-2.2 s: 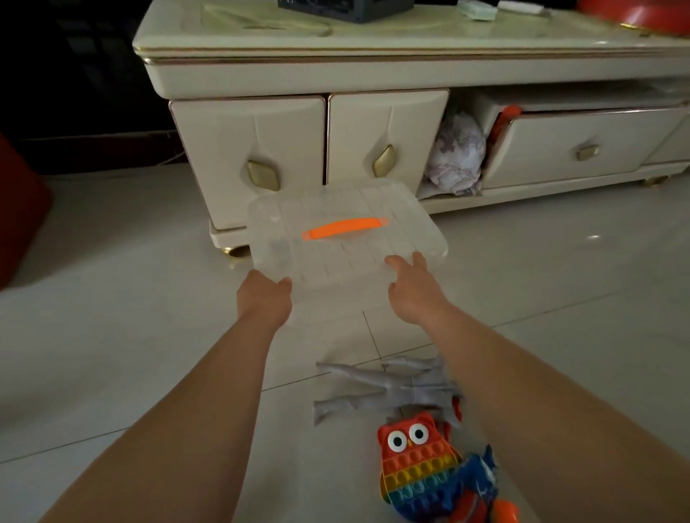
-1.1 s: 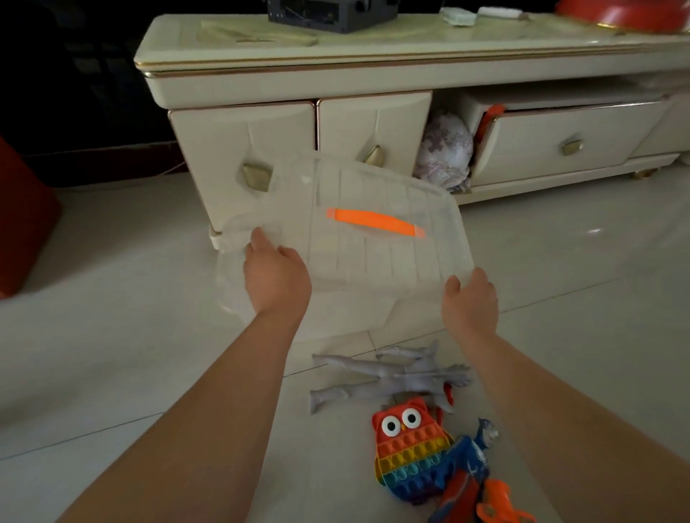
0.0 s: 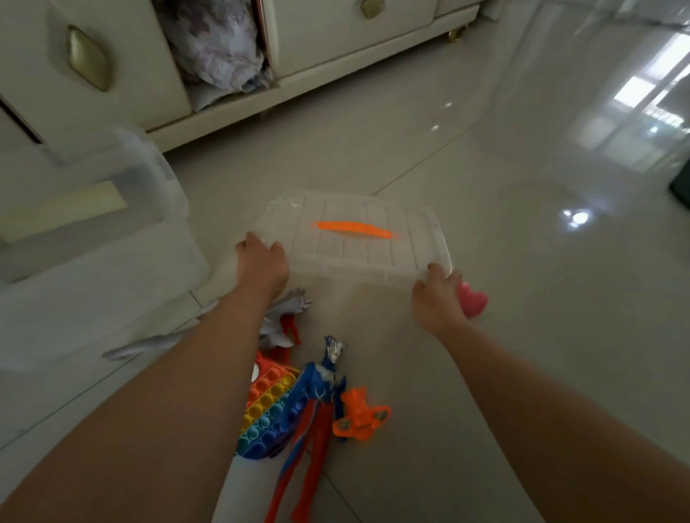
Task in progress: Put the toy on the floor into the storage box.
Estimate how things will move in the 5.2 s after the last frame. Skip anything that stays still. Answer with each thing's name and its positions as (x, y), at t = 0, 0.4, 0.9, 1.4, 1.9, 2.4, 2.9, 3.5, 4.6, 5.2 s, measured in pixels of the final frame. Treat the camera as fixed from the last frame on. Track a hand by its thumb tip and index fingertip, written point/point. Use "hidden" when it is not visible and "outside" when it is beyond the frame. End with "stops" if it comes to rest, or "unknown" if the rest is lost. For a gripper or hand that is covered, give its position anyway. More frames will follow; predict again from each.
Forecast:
gray action figure: (253, 324) (253, 324) (243, 325) (199, 313) (159, 337) (154, 324) outside (49, 256) stops
small red figure: (287, 336) (287, 336) (287, 336) (287, 336) (247, 335) (254, 292) (166, 145) (101, 239) stops
blue and red Ultraman figure: (315, 415) (315, 415) (315, 415) (315, 415) (315, 415) (315, 415) (315, 415) (315, 415) (304, 402) (147, 248)
small orange toy: (361, 416) (361, 416) (361, 416) (361, 416) (361, 416) (361, 416) (361, 416) (361, 416) (357, 410) (251, 259)
left hand: (272, 245)/(257, 242) (252, 281)/(226, 261) (204, 359)/(190, 323) (159, 340)/(143, 335) (102, 379)/(91, 368) (99, 358)/(88, 350) outside outside (274, 383)/(277, 383) (90, 246)/(103, 246)
right hand: (429, 281)/(433, 266) (363, 281)/(366, 253) (289, 314)/(309, 303) (290, 333)/(298, 333) (249, 330)/(264, 315) (262, 284)/(268, 301) (159, 153)/(160, 169) (176, 201)/(155, 206) (341, 404)/(357, 406) (220, 248)/(229, 247)

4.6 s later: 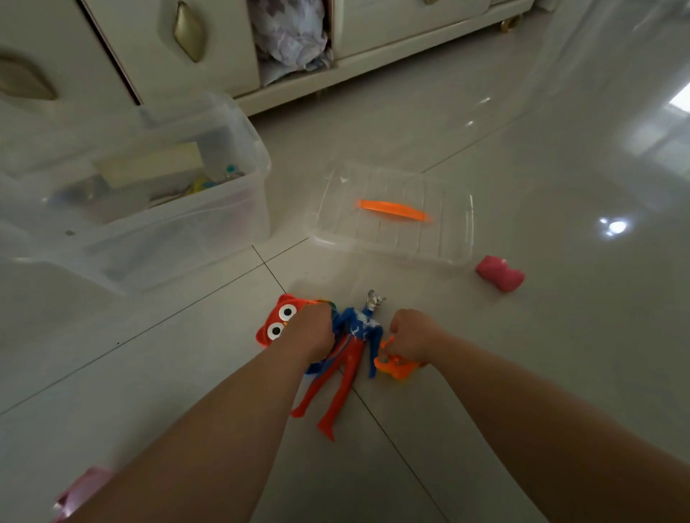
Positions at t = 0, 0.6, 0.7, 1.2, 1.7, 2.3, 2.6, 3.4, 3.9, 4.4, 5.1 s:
blue and red Ultraman figure: (351, 347) (245, 192) (194, 155) (138, 191) stops
small orange toy: (396, 361) (322, 213) (288, 177) (214, 237) stops
rainbow owl pop-it toy: (291, 327) (291, 327) (291, 327) (291, 327) (291, 327) (301, 333) (301, 337) (241, 185) (201, 185) stops
light pink toy: (82, 493) (82, 493) (82, 493) (82, 493) (82, 493) (150, 450) (173, 435) (119, 194) (106, 238) stops
left hand: (327, 327)/(330, 327) (205, 184)/(215, 186) (148, 159)/(162, 159) (76, 163)/(91, 168) (145, 360)/(130, 341) (124, 484)/(114, 441) (177, 443)/(150, 423) (119, 196)/(63, 184) (149, 179)/(146, 162) (323, 313)/(317, 290) outside
right hand: (385, 350)/(400, 353) (307, 195)/(311, 196) (276, 155)/(274, 166) (231, 153)/(242, 148) (264, 323)/(274, 290) (288, 370)/(294, 301) (288, 380)/(305, 296) (241, 170)/(236, 163) (223, 195)/(242, 174) (359, 332)/(377, 290) outside/(372, 507)

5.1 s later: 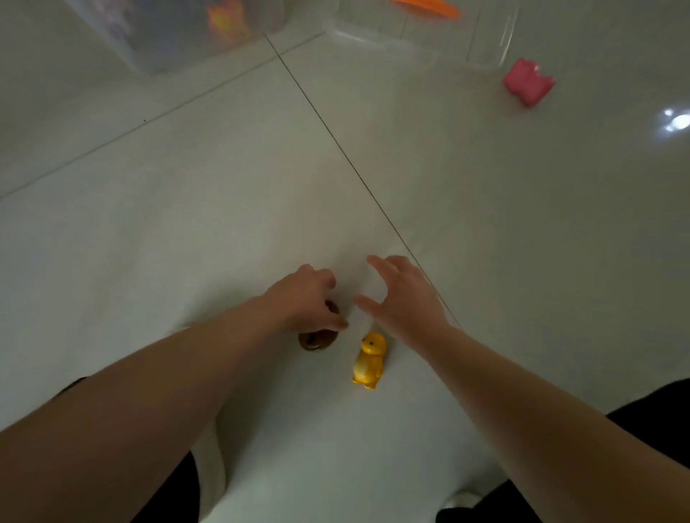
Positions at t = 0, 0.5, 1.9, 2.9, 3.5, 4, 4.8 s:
brown and green oval toy: (318, 329) (324, 287) (438, 31) outside outside outside outside
yellow toy duck: (370, 360) (364, 339) (503, 86) (408, 25) outside stops
dark pink chunky toy: (528, 82) (528, 82) hidden (427, 9) outside stops
left hand: (346, 324)/(334, 284) (326, 314)/(324, 276) (451, 48)/(441, 7) outside outside outside (343, 13)/(315, 3)
right hand: (356, 295)/(369, 252) (351, 327)/(351, 288) (502, 78)/(515, 60) (398, 22)/outside outside outside (426, 71)/(420, 64)

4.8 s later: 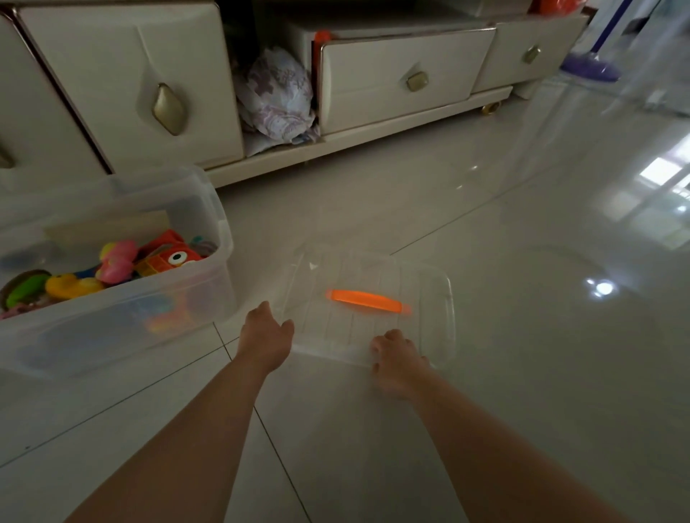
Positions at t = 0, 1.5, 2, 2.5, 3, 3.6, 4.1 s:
clear lid with orange handle: (368, 305) (365, 255) (153, 198) (61, 230) (73, 235) (138, 215) (168, 198)
clear plastic storage box: (108, 275) (108, 275) (108, 275) (108, 275) (105, 279) (159, 260) (186, 242)
left hand: (291, 319)/(265, 303) (269, 284)/(239, 237) outside outside outside (6, 291)/(6, 294) (65, 261)/(53, 259)
right hand: (379, 364)/(373, 348) (403, 321)/(443, 299) (245, 244)/(287, 216) (160, 242)/(197, 228) (179, 249)/(217, 219) (232, 230)/(248, 228) (256, 214)/(265, 200)

